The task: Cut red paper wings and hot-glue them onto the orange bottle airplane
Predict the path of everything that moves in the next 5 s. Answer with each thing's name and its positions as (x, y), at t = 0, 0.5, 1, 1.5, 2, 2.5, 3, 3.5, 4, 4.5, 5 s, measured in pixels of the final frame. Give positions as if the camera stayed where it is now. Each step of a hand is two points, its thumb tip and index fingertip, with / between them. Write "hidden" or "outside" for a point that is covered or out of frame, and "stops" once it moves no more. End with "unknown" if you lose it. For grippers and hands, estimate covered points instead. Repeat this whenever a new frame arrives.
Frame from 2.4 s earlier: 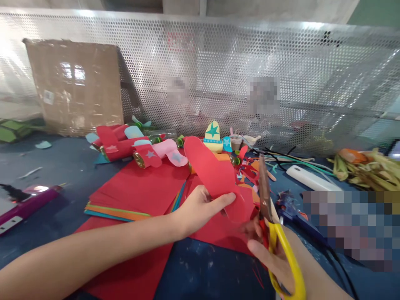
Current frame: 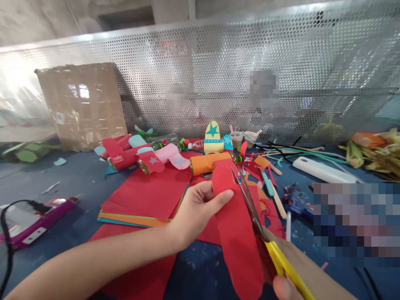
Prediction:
scissors with yellow and red handles: hidden (263, 245) (262, 246) (263, 243) (268, 221) (271, 207) (258, 191) (253, 201) (251, 190) stops
rounded red paper wing cutout: (236, 227) (235, 228) (236, 228) (238, 229) (242, 225) (232, 214) (228, 212) (226, 216) (238, 213) (247, 203) (247, 202)
left hand: (233, 191)/(237, 193) (233, 189)/(234, 193) (232, 191)/(232, 195) (232, 189)/(233, 193) (230, 185)/(232, 201) (224, 186)/(224, 192) (222, 189)/(226, 183) (225, 186)/(226, 181) (238, 202)/(235, 196) (245, 217)/(245, 202) (248, 222)/(246, 203)

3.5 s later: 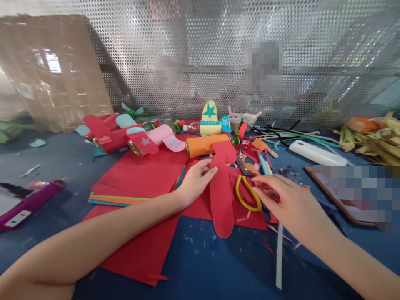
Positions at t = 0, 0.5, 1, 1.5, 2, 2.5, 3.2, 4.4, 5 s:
scissors with yellow and red handles: (250, 181) (246, 172) stops
rounded red paper wing cutout: (222, 196) (235, 193) (243, 183) (244, 182) (243, 182) (243, 182) (243, 184) (245, 188) (246, 192)
left hand: (222, 168)/(223, 163) (235, 182)/(231, 177) (242, 196)/(242, 183) (244, 200)/(242, 184) (241, 202)/(244, 189) (238, 200)/(239, 190) (238, 199)/(230, 184) (240, 192)/(236, 190) (241, 193)/(236, 195)
right hand: (256, 189)/(250, 184) (244, 214)/(236, 213) (247, 194)/(252, 200) (247, 193)/(248, 195) (245, 196)/(245, 194) (242, 200)/(247, 186) (244, 201)/(240, 198) (244, 196)/(242, 191) (246, 198)/(241, 193)

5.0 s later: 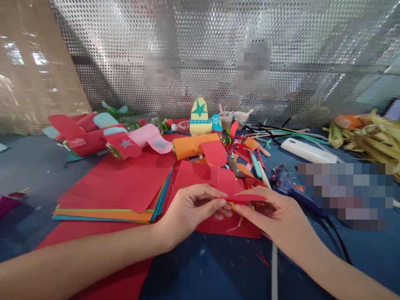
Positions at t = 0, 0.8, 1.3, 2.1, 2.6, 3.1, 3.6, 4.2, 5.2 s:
rounded red paper wing cutout: (238, 199) (239, 214) (240, 220) (237, 201) (237, 193) (216, 206) (206, 225) (205, 208) (183, 175)
left hand: (231, 201)/(226, 203) (219, 208)/(227, 209) (227, 221)/(231, 225) (219, 204)/(218, 212) (227, 202)/(229, 203) (206, 208)/(211, 203) (182, 220)/(193, 222) (196, 223)/(194, 224) (182, 188)/(182, 191)
right hand: (238, 206)/(232, 200) (246, 210)/(237, 211) (238, 217)/(235, 223) (240, 201)/(243, 208) (240, 203)/(242, 209) (236, 212)/(227, 206) (236, 210)/(231, 213) (239, 208)/(235, 211) (236, 212)/(232, 204)

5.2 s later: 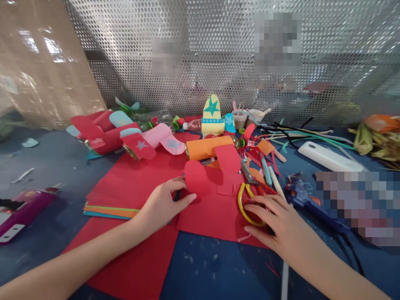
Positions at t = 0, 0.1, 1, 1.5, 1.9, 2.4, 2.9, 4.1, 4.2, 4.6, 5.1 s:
scissors with yellow and red handles: (251, 182) (251, 182) (251, 182) (253, 186) (268, 179) (267, 164) (262, 170) stops
rounded red paper wing cutout: (197, 179) (196, 175) (193, 175) (195, 186) (188, 176) (185, 172) (189, 182) (187, 240) (190, 231) (194, 190) (199, 192)
red paper sheet with a cut edge: (219, 204) (219, 204) (219, 204) (219, 204) (211, 222) (213, 224) (213, 230) (221, 259) stops
pink paper scrap: hidden hidden hidden hidden hidden hidden hidden (218, 186) (229, 184) (238, 174) (241, 182)
left hand: (196, 193)/(196, 195) (196, 191)/(197, 191) (192, 192)/(190, 194) (192, 201)/(187, 205) (188, 191)/(185, 193) (187, 191)/(190, 186) (187, 197)/(180, 201) (174, 249)/(164, 252) (177, 240)/(166, 243) (189, 206)/(180, 209) (189, 200)/(187, 185)
right hand: (248, 218)/(244, 209) (248, 219)/(247, 213) (246, 219)/(245, 204) (247, 213)/(259, 220) (280, 185)/(264, 192) (264, 169)/(258, 169) (231, 223)/(215, 209) (229, 182)/(231, 181) (237, 175)/(239, 175) (256, 170)/(253, 170) (251, 214)/(255, 196)

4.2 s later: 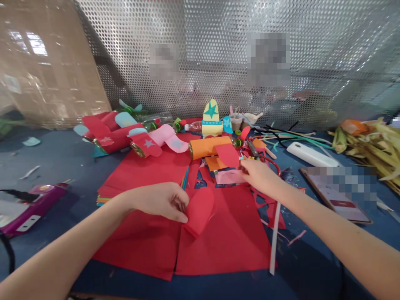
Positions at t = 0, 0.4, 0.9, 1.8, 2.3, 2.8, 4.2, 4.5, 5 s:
rounded red paper wing cutout: (199, 212) (200, 180) (206, 181) (188, 169) (180, 176) stops
red paper sheet with a cut edge: (225, 231) (225, 231) (225, 231) (278, 208) (291, 157) (282, 170) (237, 196) stops
pink paper scrap: (229, 177) (237, 168) (242, 170) stops
left hand: (187, 222)/(178, 225) (196, 195)/(186, 199) (196, 189)/(193, 178) (178, 170)/(185, 162) (193, 174)/(196, 172) (181, 162)/(186, 161) (217, 214)/(218, 204) (217, 214)/(222, 208) (220, 225)/(227, 226)
right hand: (235, 171)/(237, 171) (251, 166)/(249, 166) (248, 203)/(251, 187) (291, 168)/(281, 171) (327, 137)/(303, 134) (310, 141)/(300, 136) (256, 220)/(258, 220) (254, 214)/(257, 217) (256, 215)/(251, 211)

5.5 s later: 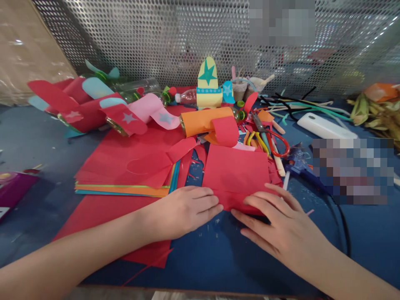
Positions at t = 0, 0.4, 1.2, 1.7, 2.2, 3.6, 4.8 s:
rounded red paper wing cutout: (165, 158) (165, 158) (165, 158) (165, 158) (182, 150) (192, 156) (192, 158)
red paper sheet with a cut edge: (236, 178) (237, 179) (235, 182) (235, 178) (236, 204) (234, 220) (222, 232)
left hand: (213, 212)/(222, 210) (207, 212)/(215, 215) (159, 155)/(180, 161) (138, 157)/(165, 152) (189, 163)/(190, 166) (195, 176)/(200, 175) (200, 178)/(203, 183)
right hand: (242, 224)/(233, 212) (276, 229)/(264, 222) (265, 213)/(255, 201) (225, 199)/(225, 199) (223, 190)/(233, 195) (217, 195)/(224, 202) (224, 193)/(227, 198)

